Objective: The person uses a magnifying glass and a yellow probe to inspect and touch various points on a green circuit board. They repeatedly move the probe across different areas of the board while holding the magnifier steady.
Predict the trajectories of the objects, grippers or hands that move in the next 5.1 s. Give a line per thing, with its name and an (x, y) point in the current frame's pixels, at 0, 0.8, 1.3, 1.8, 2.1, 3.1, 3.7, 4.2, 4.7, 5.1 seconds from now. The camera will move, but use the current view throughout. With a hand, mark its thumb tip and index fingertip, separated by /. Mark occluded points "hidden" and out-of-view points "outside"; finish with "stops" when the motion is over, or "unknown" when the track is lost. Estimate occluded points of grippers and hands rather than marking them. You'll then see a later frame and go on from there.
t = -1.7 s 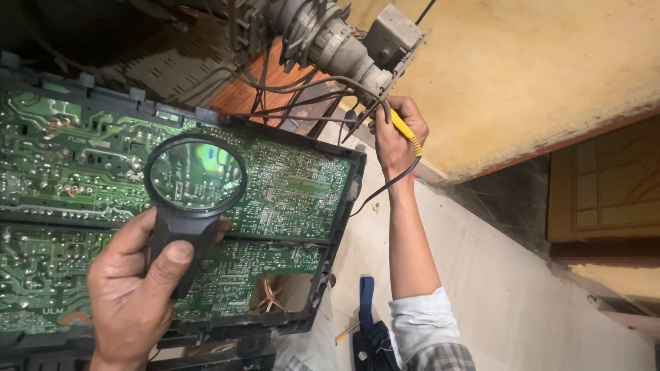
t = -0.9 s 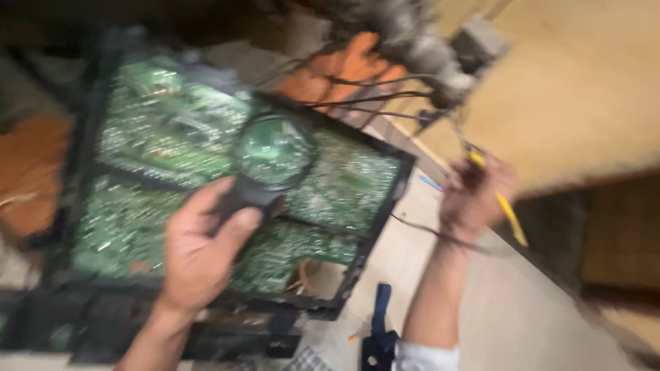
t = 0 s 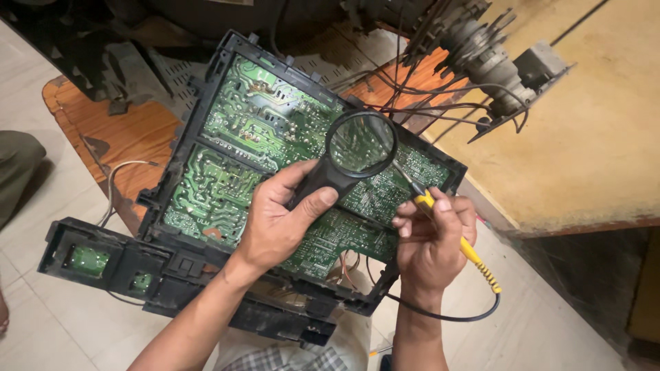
yellow soldering iron probe: (441, 220) (436, 213) stops
right hand: (446, 203)/(437, 197) (436, 193)/(428, 191) stops

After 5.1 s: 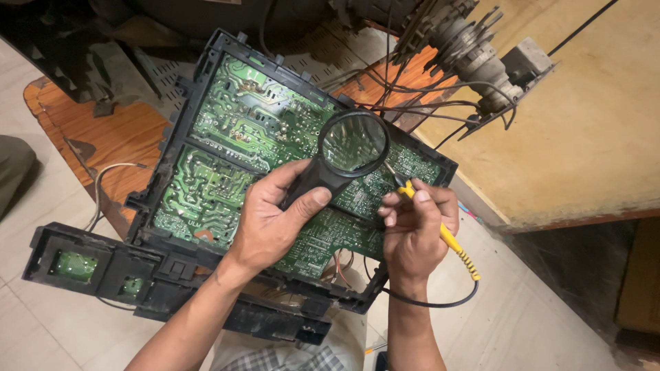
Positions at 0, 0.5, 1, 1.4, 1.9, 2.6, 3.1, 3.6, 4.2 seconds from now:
black magnifying glass: (336, 163) (335, 161) (302, 171) (298, 173) (306, 173) (337, 165) stops
yellow soldering iron probe: (425, 209) (431, 213) (490, 188) (468, 156) (480, 162) (459, 222) (433, 207) (429, 209) (428, 211)
left hand: (325, 194)/(330, 167) (323, 194)/(326, 167) (290, 199)/(293, 169) (285, 203)/(289, 174) (293, 202)/(295, 172) (325, 196)/(329, 171) stops
right hand: (426, 194)/(419, 187) (435, 203)/(428, 193) (492, 171)/(489, 168) (460, 136)/(454, 141) (475, 142)/(472, 150) (463, 207)/(452, 204) (435, 189)/(426, 185) (431, 194)/(422, 189) (429, 194)/(422, 189)

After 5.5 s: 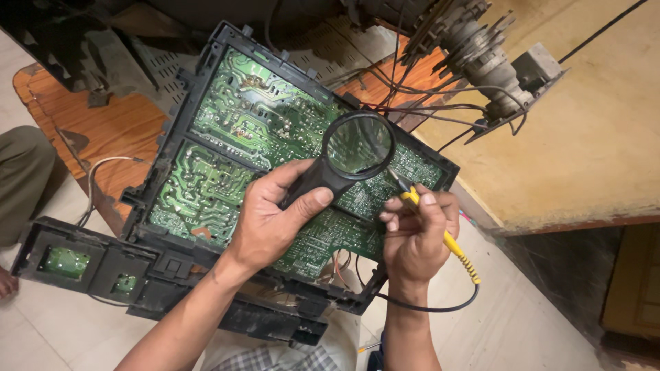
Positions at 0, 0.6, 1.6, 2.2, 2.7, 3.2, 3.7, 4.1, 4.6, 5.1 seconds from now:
yellow soldering iron probe: (428, 214) (428, 212) (419, 220) (399, 232) (399, 232) (399, 231) (398, 231) (396, 232) (402, 233) (412, 236)
right hand: (432, 198)/(422, 194) (432, 195)/(422, 190) (422, 200)/(413, 196) (399, 213)/(395, 204) (399, 213)/(396, 204) (400, 212)/(395, 204) (399, 212)/(394, 204) (396, 212)/(393, 204) (404, 212)/(399, 205) (412, 213)/(406, 207)

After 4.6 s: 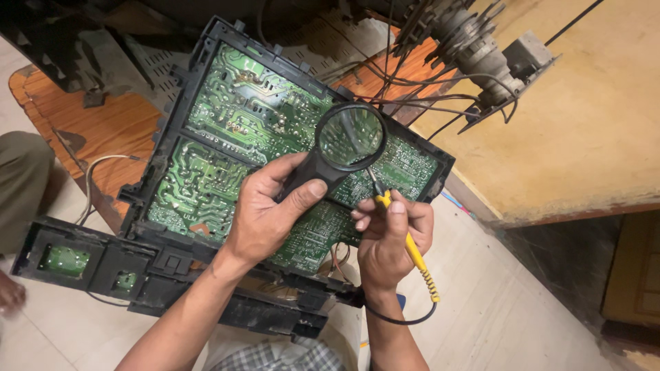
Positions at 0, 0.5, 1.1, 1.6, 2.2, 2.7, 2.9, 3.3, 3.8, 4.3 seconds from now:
yellow soldering iron probe: (400, 226) (410, 229) (411, 216) (415, 218) (420, 210) (432, 209) (424, 204) (424, 206) (421, 209) (419, 218)
right hand: (401, 205)/(396, 198) (409, 206)/(403, 200) (412, 196)/(403, 191) (416, 195)/(407, 191) (412, 190)/(409, 182) (431, 188)/(424, 184) (425, 187)/(416, 181) (425, 187)/(416, 182) (423, 189)/(414, 185) (422, 196)/(414, 191)

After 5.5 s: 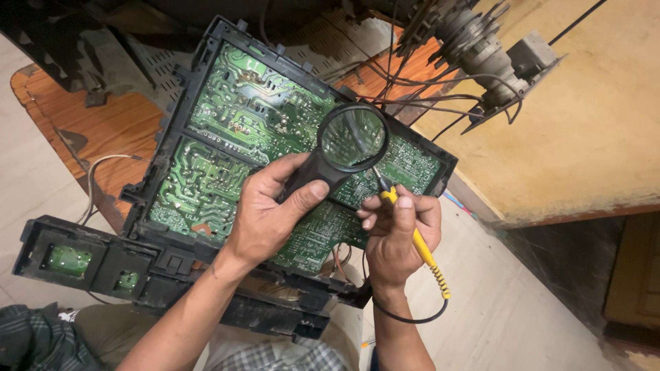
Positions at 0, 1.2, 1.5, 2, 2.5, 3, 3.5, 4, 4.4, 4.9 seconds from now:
black magnifying glass: (335, 157) (335, 156) (336, 156) (344, 162) (352, 166) stops
yellow soldering iron probe: (406, 220) (414, 218) (414, 218) (413, 219) (431, 230) (425, 229) (420, 233) (427, 236) (427, 230) (425, 230)
left hand: (322, 187)/(330, 165) (322, 189)/(327, 165) (321, 188)/(327, 163) (331, 193)/(332, 168) (339, 196)/(342, 172) stops
right hand: (409, 200)/(402, 195) (416, 198)/(410, 193) (415, 198)/(410, 192) (416, 199)/(408, 195) (437, 211)/(427, 208) (430, 209)/(421, 206) (424, 212)/(416, 210) (432, 215)/(423, 212) (431, 210)/(421, 208) (429, 211)/(420, 207)

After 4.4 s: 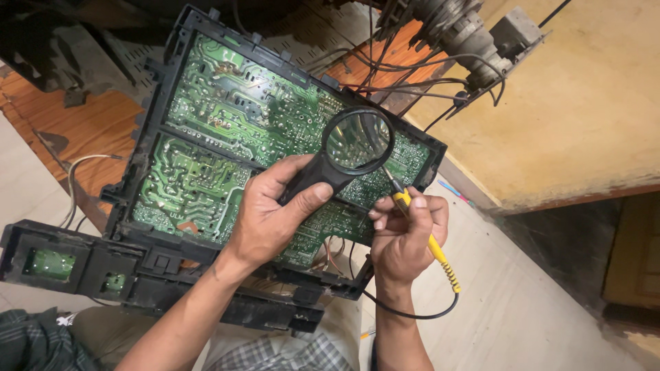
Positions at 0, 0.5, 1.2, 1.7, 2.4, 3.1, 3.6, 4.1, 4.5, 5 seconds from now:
yellow soldering iron probe: (420, 220) (418, 219) (417, 220) (417, 221) (416, 220) (416, 219) (430, 231) (424, 214) stops
right hand: (423, 199)/(413, 197) (421, 200)/(412, 197) (420, 202)/(413, 197) (420, 201)/(412, 198) (419, 201)/(412, 196) (419, 200)/(411, 196) (436, 208)/(425, 204) (429, 195)/(420, 192) stops

